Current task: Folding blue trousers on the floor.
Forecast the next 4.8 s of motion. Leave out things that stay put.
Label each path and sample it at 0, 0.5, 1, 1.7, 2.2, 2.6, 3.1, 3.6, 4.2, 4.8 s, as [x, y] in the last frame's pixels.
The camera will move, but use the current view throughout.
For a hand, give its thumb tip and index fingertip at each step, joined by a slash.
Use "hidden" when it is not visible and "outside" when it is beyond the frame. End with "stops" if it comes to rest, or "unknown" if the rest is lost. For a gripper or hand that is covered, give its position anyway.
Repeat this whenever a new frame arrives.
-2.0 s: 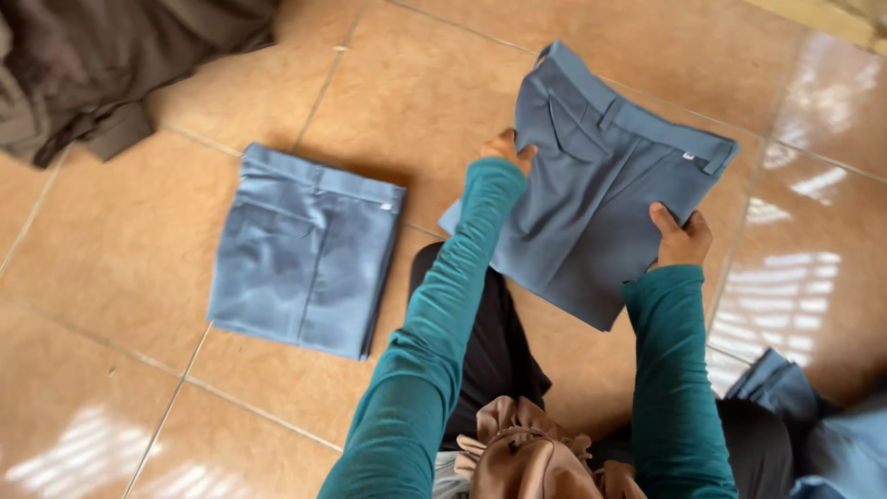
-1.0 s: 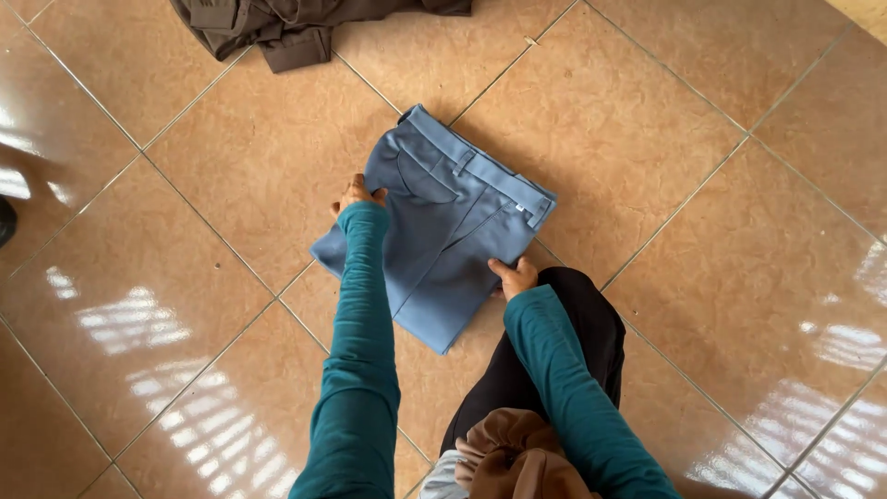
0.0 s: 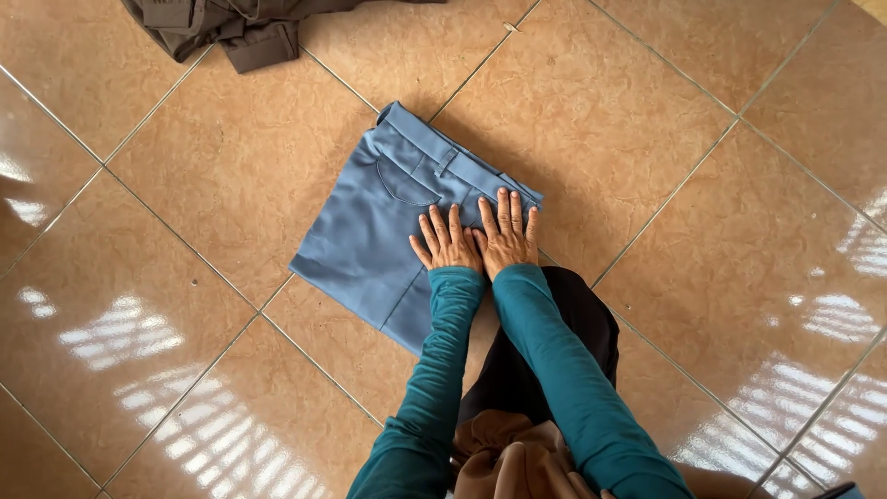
left hand: [467, 232]/[453, 206] [473, 230]/[456, 204] [531, 221]/[515, 193] [645, 261]/[638, 228] [674, 305]/[670, 272] [781, 410]/[783, 377] [820, 464]/[830, 434] outside outside outside/[850, 422]
right hand: [474, 232]/[481, 198] [478, 228]/[488, 194] [535, 222]/[554, 190] [644, 260]/[677, 240] [676, 303]/[709, 289] [776, 407]/[808, 406] [818, 464]/[853, 468] outside outside outside

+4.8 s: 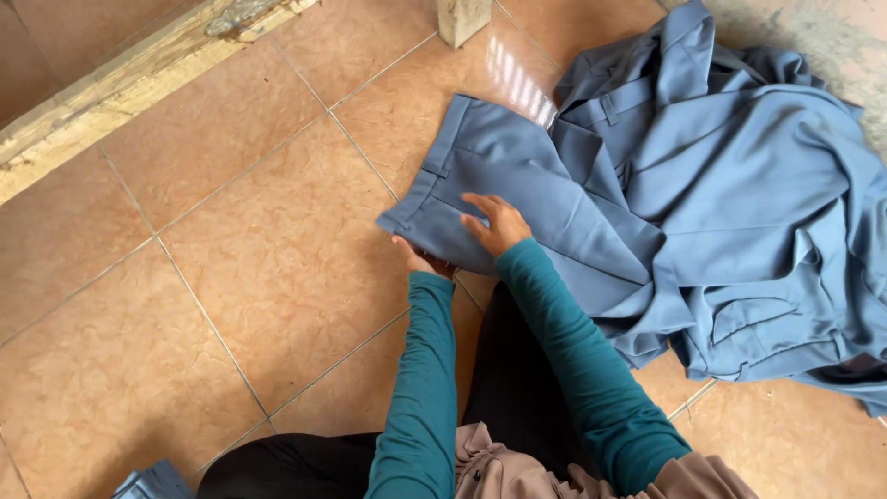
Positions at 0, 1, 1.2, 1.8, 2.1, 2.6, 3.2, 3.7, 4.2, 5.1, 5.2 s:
blue trousers: [547, 222] [387, 266] [366, 272] [363, 275] [364, 273] [272, 305] [282, 315] [274, 322] [264, 315] [276, 301] [268, 308]
left hand: [391, 224]/[423, 225] [245, 333]/[251, 360] [208, 367]/[223, 385] [356, 320]/[373, 324] [322, 326]/[354, 332] [218, 374]/[227, 399] [364, 319]/[354, 307] [342, 340]/[339, 342] [306, 324]/[303, 322] [289, 363]/[278, 364] [293, 368]/[283, 362]
right hand: [462, 217]/[464, 197] [399, 340]/[373, 318] [396, 336]/[391, 319] [393, 340]/[396, 312] [450, 308]/[452, 279] [421, 281]/[412, 276] [414, 305]/[417, 288] [414, 312]/[419, 302] [390, 307]/[400, 293] [410, 353]/[391, 351] [416, 323]/[395, 327]

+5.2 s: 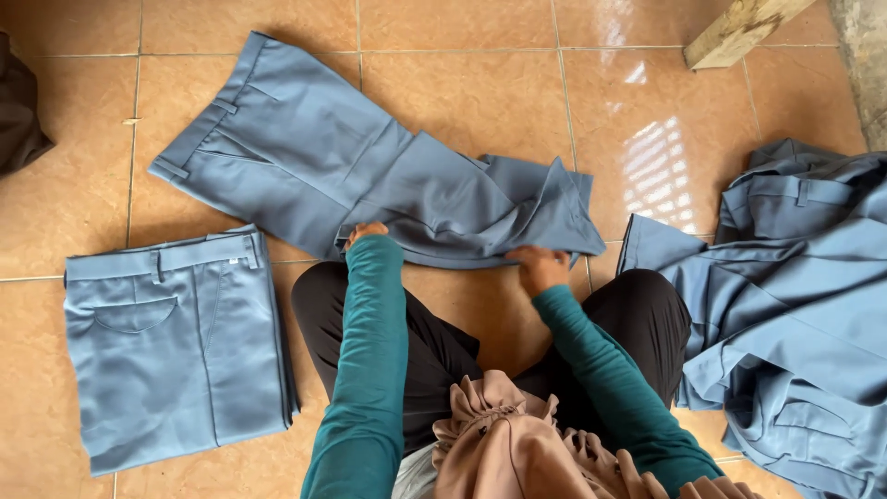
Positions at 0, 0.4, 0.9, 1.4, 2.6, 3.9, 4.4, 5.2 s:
blue trousers: [384, 177] [384, 179] [386, 180] [390, 185] [380, 185] [495, 201] [468, 193] [419, 180]
left hand: [384, 237]/[375, 228] [431, 234]/[433, 214] [414, 217]/[417, 207] [390, 208]/[389, 200] [433, 224]/[438, 209] [579, 244]/[577, 221] [571, 309]/[579, 271] [451, 214]/[430, 198]
right hand: [528, 262]/[507, 255] [565, 237]/[597, 219] [595, 224]/[595, 222] [626, 225]/[622, 219] [578, 217]/[588, 212] [771, 221]/[785, 185] [679, 163]/[733, 110] [599, 229]/[611, 224]

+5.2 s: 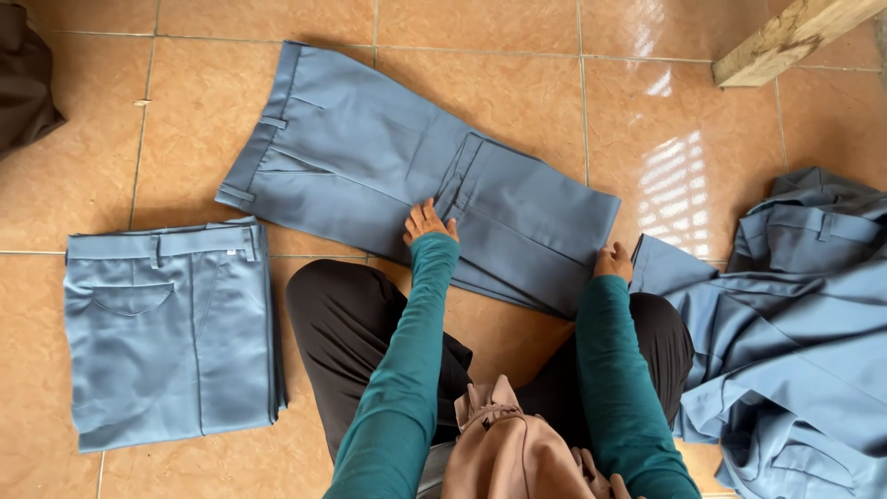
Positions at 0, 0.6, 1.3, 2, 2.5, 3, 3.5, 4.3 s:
blue trousers: [423, 183] [430, 186] [434, 184] [434, 184] [434, 184] [434, 184] [435, 189] [511, 200]
left hand: [450, 222]/[431, 204] [441, 245]/[438, 219] [522, 225]/[527, 205] [527, 221]/[525, 196] [517, 252]/[517, 222] [472, 248]/[460, 217] [476, 296]/[450, 234] [543, 311]/[531, 295]
right hand: [604, 247]/[617, 243] [604, 235]/[615, 239] [527, 209]/[536, 191] [532, 219]/[550, 200] [517, 238]/[530, 212] [587, 249]/[607, 232] [589, 257]/[612, 251] [591, 195]/[620, 174]

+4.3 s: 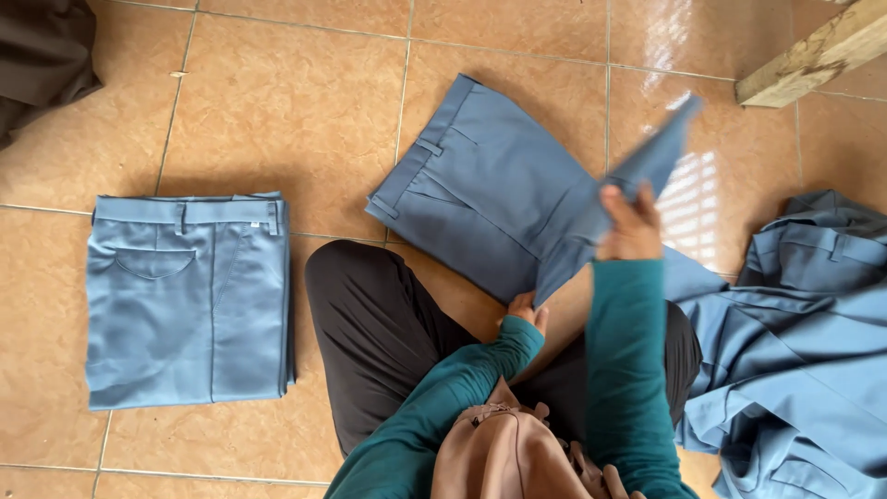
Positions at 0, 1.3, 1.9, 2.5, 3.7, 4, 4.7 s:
left hand: [548, 309]/[537, 293] [459, 215]/[462, 195] [510, 232]/[512, 207] [473, 194]/[450, 168] [505, 157]/[499, 129] stops
right hand: [609, 190]/[638, 173] [553, 243]/[570, 221] [542, 240]/[557, 214] [560, 218]/[582, 201] [554, 156]/[564, 145] [573, 139]/[591, 156] [510, 176]/[520, 146]

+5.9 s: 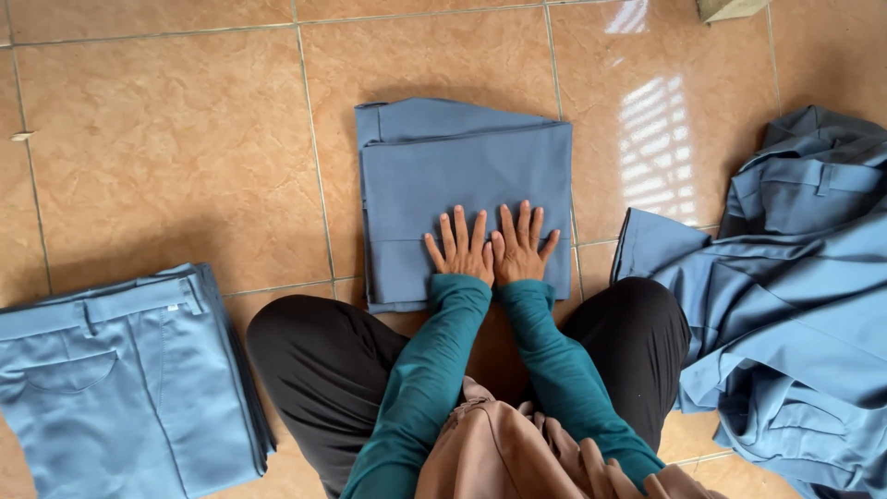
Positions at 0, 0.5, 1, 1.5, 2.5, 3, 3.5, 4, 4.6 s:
blue trousers: [467, 205] [467, 205] [477, 214] [427, 238] [457, 214] [462, 214] stops
left hand: [489, 242]/[483, 212] [390, 237]/[364, 217] [423, 253]/[373, 238] [417, 271]/[376, 261] [386, 249]/[355, 234] [383, 206]/[366, 202] [387, 210]/[362, 185] [475, 222]/[465, 188] [494, 251]/[475, 218]
right hand: [493, 235]/[503, 206] [512, 230]/[524, 202] [496, 313]/[504, 249] [515, 287]/[488, 257] [538, 252]/[566, 223] [550, 169]/[558, 171] [560, 172]/[579, 154] [508, 199]/[528, 174] [508, 197]/[527, 173]

